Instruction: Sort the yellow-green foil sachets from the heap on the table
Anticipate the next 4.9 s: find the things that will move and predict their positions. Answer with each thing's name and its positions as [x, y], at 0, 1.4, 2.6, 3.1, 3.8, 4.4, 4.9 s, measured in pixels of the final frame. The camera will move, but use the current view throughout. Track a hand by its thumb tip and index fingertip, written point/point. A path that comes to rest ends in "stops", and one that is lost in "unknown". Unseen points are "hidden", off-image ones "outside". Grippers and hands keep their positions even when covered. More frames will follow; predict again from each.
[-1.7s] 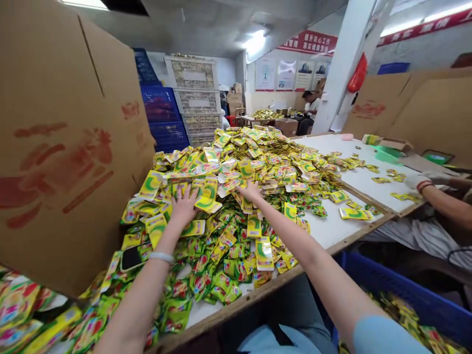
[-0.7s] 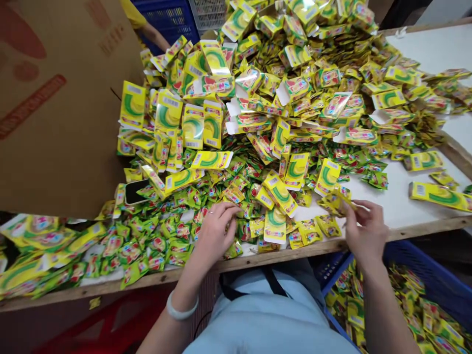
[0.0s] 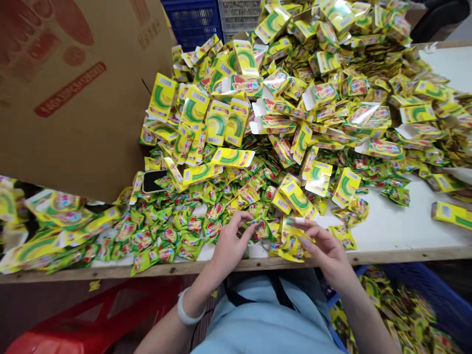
yellow banana-print carton: [291, 230] [292, 233] [463, 195] [455, 191] hidden hidden hidden
yellow banana-print carton: [282, 203] [282, 203] [282, 203] [282, 203] [282, 203] [282, 203] [297, 204]
bunch of yellow-green foil sachets: [294, 246] [339, 226] hidden hidden hidden hidden hidden
bunch of yellow-green foil sachets: hidden hidden [281, 246] [289, 243] [286, 228] [294, 246] [337, 241]
left hand: [258, 225]/[258, 219] [314, 264]/[306, 230] [260, 237]/[279, 221] [254, 222]/[261, 205] [246, 209]/[249, 206] [280, 245]/[285, 238] [299, 212]/[298, 205]
right hand: [301, 239]/[303, 243] [339, 233]/[347, 224] [430, 214]/outside [293, 246]/[297, 249] [292, 219]/[300, 219] [287, 250]/[289, 230] [331, 242]/[330, 233]

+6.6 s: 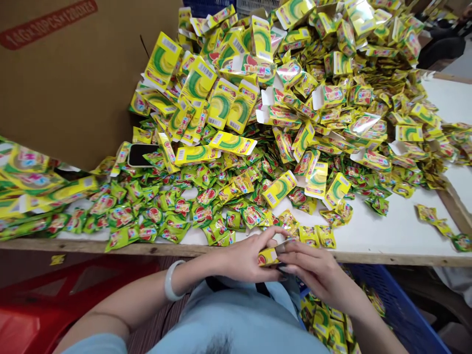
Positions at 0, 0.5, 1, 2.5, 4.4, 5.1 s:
yellow banana-print carton: [268, 257] [416, 195] [435, 204] hidden hidden hidden
yellow banana-print carton: [280, 189] [280, 189] [280, 189] [266, 228] [449, 207] [459, 214]
bunch of yellow-green foil sachets: [288, 222] [288, 222] [281, 218] [294, 205] hidden hidden
left hand: [283, 284]/[293, 238] [254, 223]/[262, 208] unknown
right hand: [288, 269]/[273, 268] [359, 224]/[377, 214] [276, 218]/[273, 211] [293, 212]/[290, 204] [443, 209]/[459, 207] [288, 219]/[290, 222]

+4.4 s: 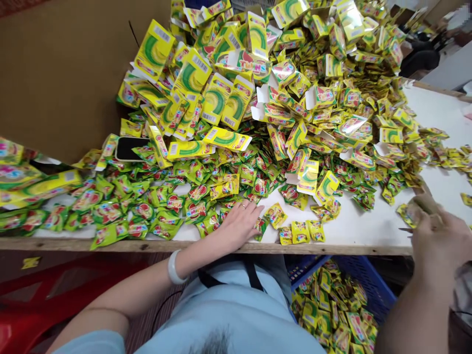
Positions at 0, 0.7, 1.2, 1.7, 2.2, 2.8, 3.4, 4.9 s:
yellow banana-print carton: [294, 139] [294, 139] [294, 139] [284, 192] [268, 224] [275, 239] [410, 189] hidden
bunch of yellow-green foil sachets: [275, 215] [275, 210] [293, 219] [343, 212] [281, 227] hidden hidden hidden
bunch of yellow-green foil sachets: hidden hidden hidden hidden hidden [328, 213] [328, 213] [305, 214]
left hand: [257, 229]/[262, 212] [273, 210]/[281, 211] [297, 162]/[314, 165] [292, 208]/[287, 193] [281, 242]/[282, 230] [281, 261]/[289, 221] [260, 191]/[264, 181] [298, 219]/[300, 216]
right hand: [417, 204]/[430, 202] [281, 214]/[283, 217] [300, 224]/[296, 219] [351, 213]/[346, 214] [289, 226]/[277, 226] [287, 253]/[274, 251] [340, 218]/[346, 210] [302, 217]/[301, 210]

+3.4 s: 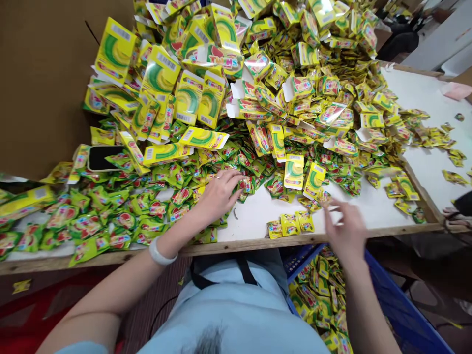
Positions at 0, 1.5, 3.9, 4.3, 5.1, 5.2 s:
yellow banana-print carton: [294, 171] [294, 171] [265, 241] [315, 221] [405, 185] [405, 185]
bunch of yellow-green foil sachets: [313, 205] [289, 208] hidden hidden hidden hidden
bunch of yellow-green foil sachets: hidden hidden [299, 222] [299, 222] [238, 222] [236, 225]
left hand: [243, 191]/[247, 180] [280, 214]/[283, 211] [277, 268]/[283, 208] [238, 220]/[240, 207] [221, 213]/[218, 215] [225, 216]/[222, 219]
right hand: [323, 208]/[329, 200] [285, 212]/[285, 205] [273, 266]/[259, 265] unknown

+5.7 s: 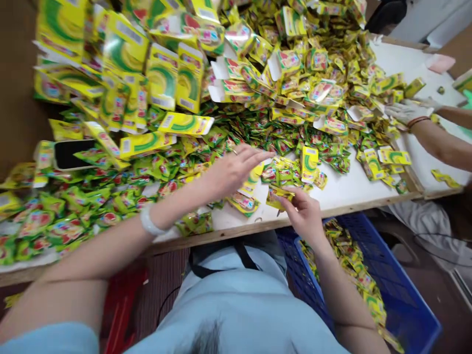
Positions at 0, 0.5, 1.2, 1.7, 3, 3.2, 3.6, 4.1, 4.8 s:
yellow banana-print carton: [253, 178] [263, 160] [250, 215] [253, 230] [261, 235] [303, 206] [355, 170] stops
bunch of yellow-green foil sachets: [280, 198] [310, 200] [276, 218] [274, 225] hidden hidden hidden hidden hidden
bunch of yellow-green foil sachets: [301, 202] [301, 202] [301, 202] [301, 202] [301, 202] [301, 202] [303, 197] [246, 201] [265, 202]
left hand: [253, 175]/[267, 169] [268, 183]/[266, 171] [275, 242]/[280, 220] [268, 248]/[268, 233] [267, 264]/[276, 222] [225, 205]/[222, 196] [205, 195]/[208, 193] [248, 203]/[242, 207] [245, 200]/[238, 189]
right hand: [278, 201]/[275, 194] [307, 201]/[309, 195] [290, 227]/[273, 223] [285, 224]/[272, 222] [288, 246]/[277, 248] unknown

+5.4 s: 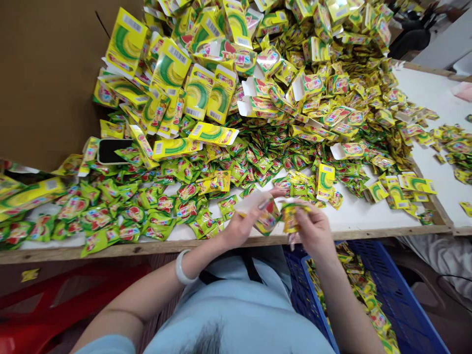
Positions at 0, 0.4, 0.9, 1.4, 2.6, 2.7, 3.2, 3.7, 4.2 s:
yellow watermelon-print carton: [263, 213] [270, 229] [269, 237] [344, 210] [364, 215] stops
yellow fruit-print carton: [325, 182] [325, 182] [325, 182] [325, 182] [325, 182] [325, 182] [325, 182] [316, 206] [262, 205]
bunch of yellow-green foil sachets: [294, 215] [282, 215] [278, 232] hidden hidden hidden hidden hidden hidden
bunch of yellow-green foil sachets: hidden hidden hidden hidden [279, 227] [264, 224] [312, 214] [332, 215] [327, 215]
left hand: [270, 208]/[285, 197] [294, 255]/[287, 208] [281, 266]/[284, 211] [265, 235]/[269, 205] [251, 221]/[255, 223] [253, 218]/[258, 222] [305, 193]/[298, 193] [298, 194]/[295, 198] [285, 223]/[285, 207]
right hand: [296, 212]/[291, 210] [283, 216]/[286, 214] [290, 243]/[280, 237] [359, 218]/[361, 216] [282, 220]/[286, 221] [273, 221]/[279, 222] [309, 220]/[307, 220] [332, 221]/[330, 212] [320, 223]/[321, 215]

